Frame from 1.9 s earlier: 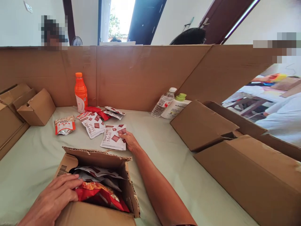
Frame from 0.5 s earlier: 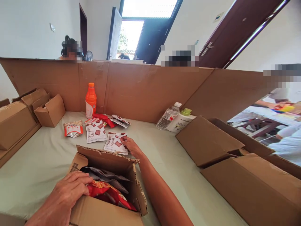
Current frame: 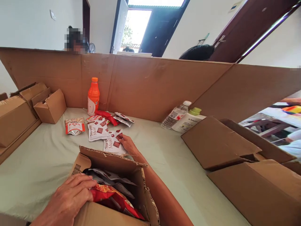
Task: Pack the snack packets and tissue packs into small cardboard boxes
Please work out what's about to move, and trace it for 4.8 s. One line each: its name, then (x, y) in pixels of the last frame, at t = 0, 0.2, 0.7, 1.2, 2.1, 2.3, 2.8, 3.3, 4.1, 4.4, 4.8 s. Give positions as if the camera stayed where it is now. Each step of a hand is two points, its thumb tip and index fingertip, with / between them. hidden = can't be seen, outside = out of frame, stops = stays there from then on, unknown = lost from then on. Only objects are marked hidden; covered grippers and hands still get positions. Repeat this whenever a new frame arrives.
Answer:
small cardboard box with barcode: (113, 190) (113, 189) (113, 189) (113, 191) (114, 199) (115, 200) (115, 196) (114, 198) (110, 189) (110, 184) (111, 183)
white Super Meal packets: (114, 142) (107, 142) (113, 140) (107, 144) (169, 161) (117, 173) (105, 172) (102, 175) (107, 175) (107, 175) hidden
left hand: (83, 206)/(94, 204) (85, 210)/(95, 205) (84, 201)/(95, 204) (83, 220)/(92, 205) (79, 223)/(98, 204) (79, 224)/(96, 207) (82, 220)/(93, 201) (78, 216)/(91, 197) (74, 203)/(79, 188) (81, 178)/(80, 163) (83, 180)/(88, 164)
right hand: (115, 139)/(116, 139) (111, 140)/(109, 139) (116, 136)/(115, 137) (108, 141)/(109, 142) (171, 161)/(170, 156) (139, 179)/(118, 177) (118, 174)/(111, 175) (116, 176)/(108, 176) (149, 195)/(137, 179) (151, 186)/(135, 177) (141, 225)/(127, 176)

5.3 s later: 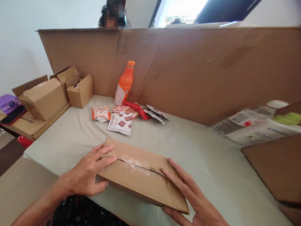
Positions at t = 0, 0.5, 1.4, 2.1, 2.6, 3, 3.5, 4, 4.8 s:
small cardboard box with barcode: (141, 175) (66, 126) (68, 105) stops
orange and beige Three Squirrels pouch: (101, 114) (101, 114) (107, 114) (116, 124) (116, 124) (116, 124) (116, 124) (110, 124) (287, 111)
small taped cardboard box: hidden hidden hidden outside (242, 196) (171, 171) (154, 185) (141, 175) (161, 160)
left hand: (102, 179)/(116, 159) (60, 139)/(56, 128) (73, 133)/(62, 117) (109, 140)/(108, 129) (117, 158)/(120, 140) (120, 166)/(127, 145) (108, 184)/(115, 191) (102, 184)/(107, 187) (109, 151)/(116, 136)
right hand: (165, 197)/(163, 170) (90, 118)/(81, 111) (102, 124)/(100, 118) unknown

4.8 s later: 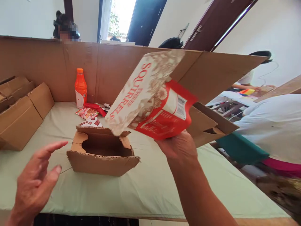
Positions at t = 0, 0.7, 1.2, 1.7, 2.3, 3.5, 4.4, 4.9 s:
orange and beige Three Squirrels pouch: (150, 100) (121, 153) (146, 117) (108, 138) (91, 155) (111, 186) stops
small taped cardboard box: (103, 152) (103, 152) (103, 152) (105, 163) (108, 174) hidden (108, 173) (110, 175)
stack of white and brown packets: (106, 107) (106, 107) (106, 107) (106, 107) (106, 107) (109, 108) (103, 133) (95, 164)
left hand: (60, 161)/(63, 143) (86, 142)/(82, 146) (88, 125)/(94, 116) unknown
right hand: (159, 118)/(163, 107) (199, 129)/(139, 111) (143, 112)/(144, 112) (112, 135)/(112, 139) (101, 157)/(102, 162) (113, 114)/(113, 107) unknown

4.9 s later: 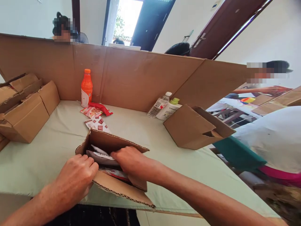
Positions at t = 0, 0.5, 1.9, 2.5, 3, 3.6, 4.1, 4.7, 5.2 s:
small taped cardboard box: (115, 166) (116, 167) (116, 166) (113, 163) (117, 166) (82, 157) (60, 121) (61, 101) (61, 98)
stack of white and brown packets: (101, 156) (104, 158) (109, 160) hidden hidden hidden hidden hidden hidden
left hand: (85, 175)/(91, 177) (84, 175)/(93, 175) (83, 172)/(88, 161) (86, 159)/(92, 147) (87, 159)/(95, 152) (55, 186)/(61, 166) (60, 131)/(61, 125) (63, 110)/(57, 101) unknown
right hand: (123, 160)/(118, 163) (117, 168)/(114, 163) (139, 158)/(133, 153) (139, 175)/(129, 157) (138, 194)/(129, 170) (106, 156)/(96, 148) (74, 129)/(72, 119) (72, 137)/(69, 133) (95, 120)/(93, 117)

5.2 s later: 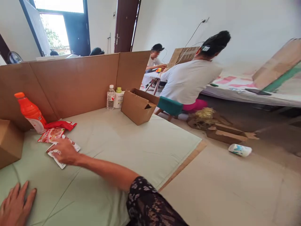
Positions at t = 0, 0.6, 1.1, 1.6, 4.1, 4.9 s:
small cardboard box with torn flap: (139, 105) (138, 106) (88, 175) (104, 185) (73, 201) (77, 192)
white Super Meal packet: (63, 153) (63, 153) (63, 153) (63, 153) (82, 121) (72, 210)
right hand: (54, 153)/(51, 151) (139, 111)/(139, 112) (101, 194)/(108, 204) (126, 195)/(122, 214) (86, 123)/(87, 124) (75, 200)/(75, 215)

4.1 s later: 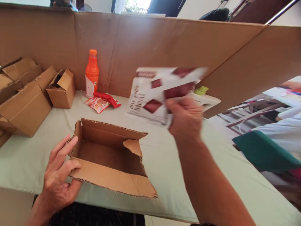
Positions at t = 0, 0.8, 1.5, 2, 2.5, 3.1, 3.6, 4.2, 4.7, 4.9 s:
small cardboard box with torn flap: (111, 158) (114, 155) (114, 156) (113, 154) (113, 157) (114, 157) (114, 160) (113, 151) (111, 155) (111, 151)
white Super Meal packet: (162, 94) (108, 163) (119, 164) stops
pink and red snack packet: (97, 104) (97, 104) (97, 104) (98, 105) (190, 90) (105, 154) (110, 154) stops
red snack bag: (108, 99) (108, 99) (108, 99) (108, 99) (108, 99) (108, 99) (108, 99) (103, 98) (150, 104) (261, 71)
left hand: (72, 169)/(80, 171) (93, 180)/(105, 167) (92, 166)/(99, 165) (89, 167)/(96, 168) (84, 168)/(96, 168) (81, 172)/(97, 164) (83, 178)/(100, 164) (88, 163)/(100, 160) (84, 172)/(99, 161) (85, 171)/(98, 159)
right hand: (171, 98)/(163, 100) (111, 158)/(107, 167) (107, 113)/(104, 101) (102, 109)/(99, 109) (175, 121)/(176, 123) (114, 156)/(104, 156) (134, 101)/(129, 99) (110, 106)/(108, 99) (147, 116)/(144, 111) (187, 119)/(189, 110)

